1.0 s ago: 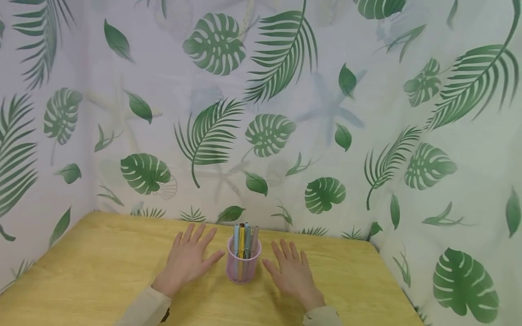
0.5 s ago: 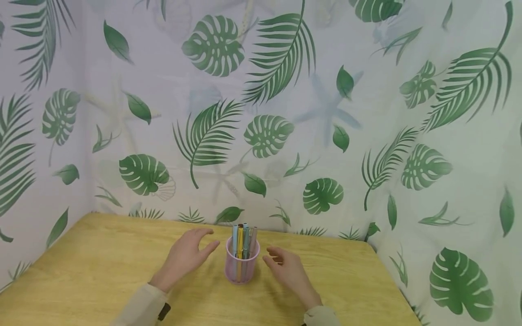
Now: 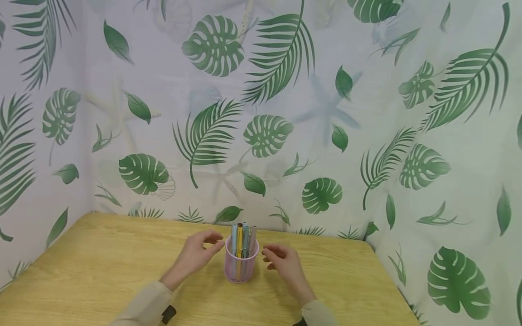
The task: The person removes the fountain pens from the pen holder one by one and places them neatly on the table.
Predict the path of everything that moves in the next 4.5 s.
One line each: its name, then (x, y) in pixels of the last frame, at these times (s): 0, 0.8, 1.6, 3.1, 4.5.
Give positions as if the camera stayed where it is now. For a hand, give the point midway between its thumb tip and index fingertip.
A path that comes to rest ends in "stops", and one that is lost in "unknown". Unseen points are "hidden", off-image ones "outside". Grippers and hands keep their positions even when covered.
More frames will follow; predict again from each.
pale pink fountain pen: (250, 251) (250, 251) (251, 249) (255, 241) (269, 248)
left hand: (235, 234) (244, 244) stops
right hand: (272, 240) (267, 230) (264, 227) (268, 215) (283, 216)

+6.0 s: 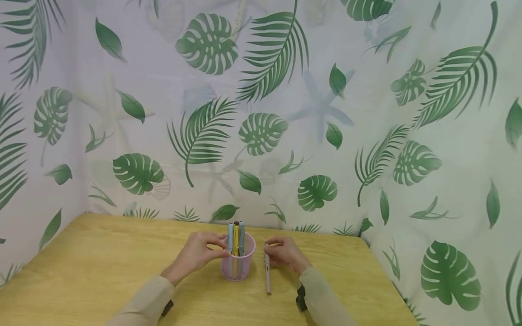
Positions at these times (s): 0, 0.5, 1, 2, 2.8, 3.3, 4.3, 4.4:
right hand: (272, 239) (270, 243) (269, 244) (270, 244) (272, 241) (272, 227) (261, 222) (261, 223)

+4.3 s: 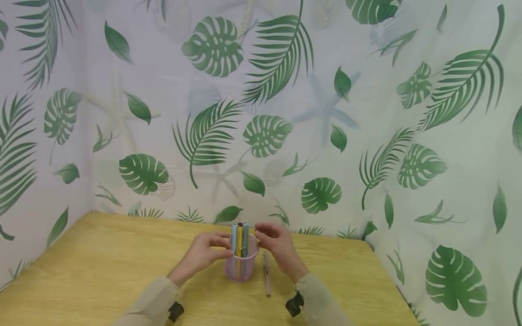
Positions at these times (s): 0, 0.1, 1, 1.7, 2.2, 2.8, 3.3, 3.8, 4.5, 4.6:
sage green fountain pen: (245, 251) (245, 251) (245, 251) (244, 250) (245, 250) (246, 250) (246, 250) (247, 249) (254, 238) (256, 236)
right hand: (264, 224) (264, 224) (260, 224) (255, 223) (253, 222) (255, 225) (256, 225) (259, 224) (269, 212) (271, 211)

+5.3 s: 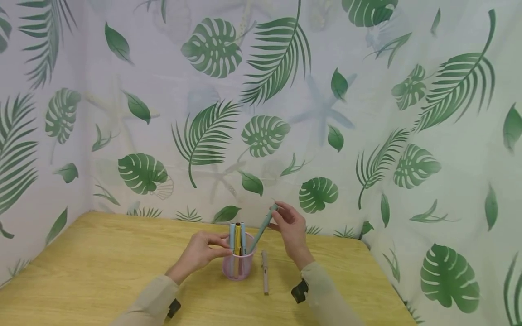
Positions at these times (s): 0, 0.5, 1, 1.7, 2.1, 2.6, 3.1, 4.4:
sage green fountain pen: (263, 228) (267, 232) (272, 242) (276, 260) (279, 264) (278, 269) stops
right hand: (280, 203) (283, 206) (283, 212) (282, 228) (284, 234) (282, 241) stops

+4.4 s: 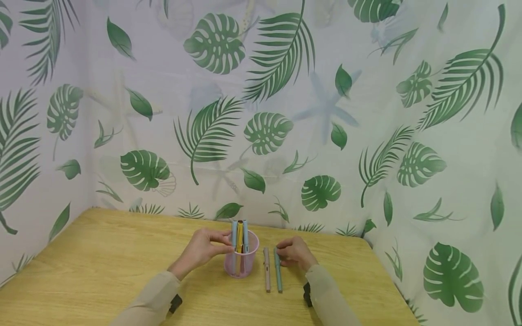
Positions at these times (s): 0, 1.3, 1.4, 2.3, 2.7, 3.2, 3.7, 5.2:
right hand: (284, 243) (285, 232) (284, 231) (272, 228) (268, 227) (264, 224) (261, 222) (249, 220)

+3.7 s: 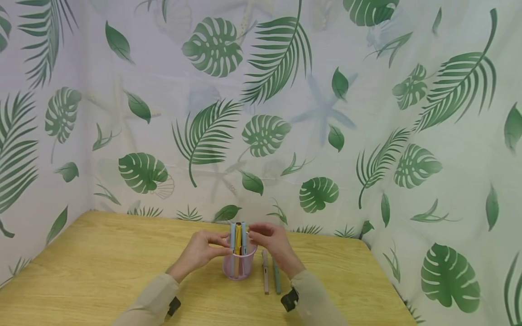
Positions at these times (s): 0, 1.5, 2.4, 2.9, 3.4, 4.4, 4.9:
yellow fountain pen: (237, 249) (238, 249) (239, 249) (243, 241) (246, 235) (256, 229) (263, 239)
right hand: (259, 224) (247, 222) (252, 224) (258, 216) (262, 212) (274, 204) (277, 211)

